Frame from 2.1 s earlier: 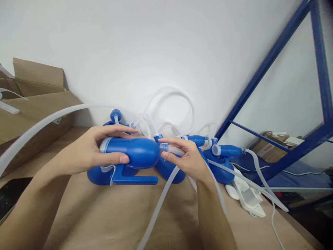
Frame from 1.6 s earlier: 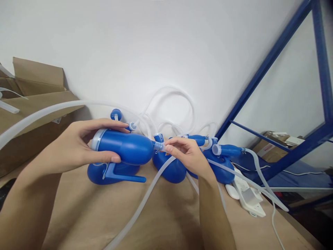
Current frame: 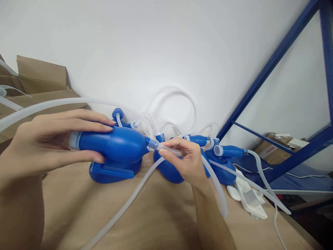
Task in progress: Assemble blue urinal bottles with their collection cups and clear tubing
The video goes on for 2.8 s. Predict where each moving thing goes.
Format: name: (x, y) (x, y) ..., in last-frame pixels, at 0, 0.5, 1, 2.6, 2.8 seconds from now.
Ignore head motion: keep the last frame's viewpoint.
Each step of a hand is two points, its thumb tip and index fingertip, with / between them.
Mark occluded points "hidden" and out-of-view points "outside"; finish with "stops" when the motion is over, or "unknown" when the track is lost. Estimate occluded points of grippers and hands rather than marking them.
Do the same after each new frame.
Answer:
blue collection cup: (114, 145) (114, 144) (112, 144) (124, 135) (127, 126)
clear corrugated tube: (212, 175) (213, 175) (211, 173) (209, 170) (209, 169)
clear plastic lid with strap: (72, 140) (71, 139) (70, 139) (92, 135) (103, 114)
clear plastic ring: (78, 140) (76, 139) (75, 139) (97, 135) (108, 116)
left hand: (104, 152)/(109, 130) (103, 153)/(108, 130) (102, 150)/(107, 127) (95, 130)/(120, 117) (115, 132)/(115, 95)
right hand: (158, 150)/(160, 148) (159, 150)/(161, 147) (155, 150)/(157, 146) (158, 138)/(158, 133) (151, 141)/(149, 139)

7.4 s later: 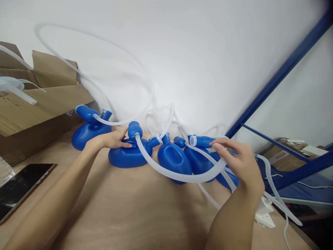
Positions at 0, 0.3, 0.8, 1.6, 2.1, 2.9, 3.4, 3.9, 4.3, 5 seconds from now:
blue collection cup: (135, 131) (137, 133) (140, 137) (148, 152) (149, 151) (149, 153) stops
blue urinal bottle: (131, 155) (133, 157) (136, 161) (142, 185) (143, 186) (140, 187) stops
clear corrugated tube: (195, 178) (200, 173) (221, 172) (240, 202) (239, 205) (235, 190) (233, 188) (234, 185) stops
clear plastic lid with strap: hidden hidden hidden hidden hidden (130, 154) (129, 156) (127, 160) (125, 161) (99, 161)
right hand: (211, 143)/(210, 148) (210, 142)/(211, 141) (156, 161)/(153, 142) (139, 163)/(146, 139) (147, 162)/(146, 139) (149, 167)/(143, 140) (150, 165)/(143, 140) (150, 166)/(144, 140) (151, 167)/(144, 141) (153, 165)/(143, 142)

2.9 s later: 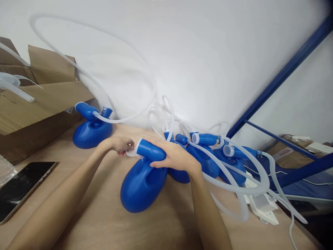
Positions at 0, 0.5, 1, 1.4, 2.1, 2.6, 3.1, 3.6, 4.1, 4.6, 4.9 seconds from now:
blue urinal bottle: (143, 185) (143, 186) (144, 185) (144, 187) (144, 187) (144, 188) (147, 192) (144, 188) (144, 188) (139, 189) (140, 190)
clear corrugated tube: (242, 190) (240, 188) (241, 185) (241, 185) (239, 184) (238, 179) (239, 178) (246, 187) (246, 184) (233, 175) (235, 173)
clear plastic lid with strap: (132, 152) (131, 154) (130, 159) (127, 161) (99, 160) stops
clear plastic ring: (138, 146) (138, 146) (138, 146) (138, 146) (138, 146) (141, 146) (128, 150) (103, 154) hidden hidden hidden
left hand: (131, 151)/(131, 152) (138, 149)/(142, 149) (146, 161)/(146, 160) (139, 169)/(140, 165) (115, 153)/(121, 147) (143, 152)/(139, 149) (126, 154)/(119, 152) (116, 151)/(115, 150) (150, 159)/(151, 141) (140, 159)/(138, 144) (141, 162)/(139, 146)
right hand: (151, 165)/(145, 138) (152, 164)/(145, 138) (153, 164)/(146, 138) (154, 165)/(146, 139) (155, 163)/(145, 140) (156, 162)/(146, 139) (157, 165)/(146, 142) (165, 157)/(167, 146) (170, 163)/(176, 155) (164, 147)/(164, 147) (168, 149)/(169, 151)

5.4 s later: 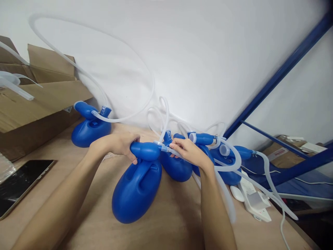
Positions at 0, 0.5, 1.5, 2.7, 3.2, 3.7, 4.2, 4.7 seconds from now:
blue collection cup: (146, 151) (150, 152) (148, 157) (142, 151) (142, 151) (142, 151) (139, 150) (143, 150)
blue urinal bottle: (136, 190) (132, 189) (129, 192) (123, 179) (123, 176) (124, 177) (123, 174) (126, 173)
clear corrugated tube: (226, 169) (225, 173) (217, 164) (214, 167) (216, 165) (218, 165) (222, 161) (219, 160)
left hand: (139, 163)/(137, 147) (152, 167)/(150, 147) (149, 170)/(156, 150) (140, 159)/(150, 141) (138, 158)/(151, 142) (138, 159)/(151, 142) (134, 159)/(148, 142) (140, 159)/(151, 142)
right hand: (170, 144)/(171, 150) (153, 160)/(153, 145) (159, 156)/(159, 148) (151, 154)/(150, 155) (149, 155)/(150, 144) (153, 150)/(159, 150) (163, 154)/(157, 145) (163, 154)/(152, 145)

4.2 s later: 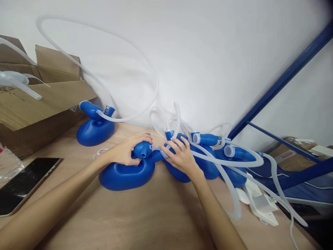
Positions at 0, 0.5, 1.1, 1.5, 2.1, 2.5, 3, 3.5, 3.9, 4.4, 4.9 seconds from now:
blue collection cup: (143, 150) (147, 150) (147, 152) (148, 151) (147, 151) (148, 151) (149, 152) (149, 152) (150, 157) (151, 156) (154, 159)
blue urinal bottle: (127, 174) (130, 173) (130, 173) (131, 172) (131, 171) (132, 171) (132, 171) (133, 172) (133, 175) (132, 176) (132, 180)
right hand: (166, 154)/(160, 146) (167, 154)/(156, 145) (171, 155)/(155, 146) (173, 150)/(163, 143) (174, 155)/(173, 151) (162, 158)/(165, 155) (163, 143)/(168, 154) stops

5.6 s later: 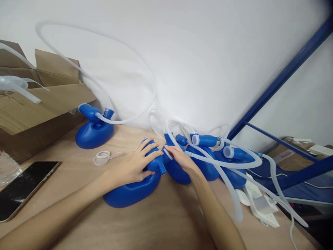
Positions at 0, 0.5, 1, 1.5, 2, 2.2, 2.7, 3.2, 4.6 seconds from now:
blue collection cup: (156, 161) (157, 159) (163, 165) (164, 169) (163, 171) (163, 172) (163, 171) (163, 172) (162, 173)
blue urinal bottle: (133, 187) (135, 193) (164, 207) (169, 200) (165, 195) stops
left hand: (150, 169)/(163, 154) (152, 166)/(161, 148) (160, 181)/(168, 160) (153, 155)/(150, 157) (149, 163)/(139, 163) (150, 160)/(139, 162) (141, 165)/(138, 164) (137, 167)/(138, 167) (131, 170)/(135, 169)
right hand: (163, 144)/(168, 154) (160, 149)/(165, 153) (156, 148)/(158, 144) (182, 152)/(166, 155) (162, 186)/(160, 172) (162, 185)/(161, 173) (161, 186)/(161, 173) (161, 187)/(159, 171) (161, 193)/(159, 175)

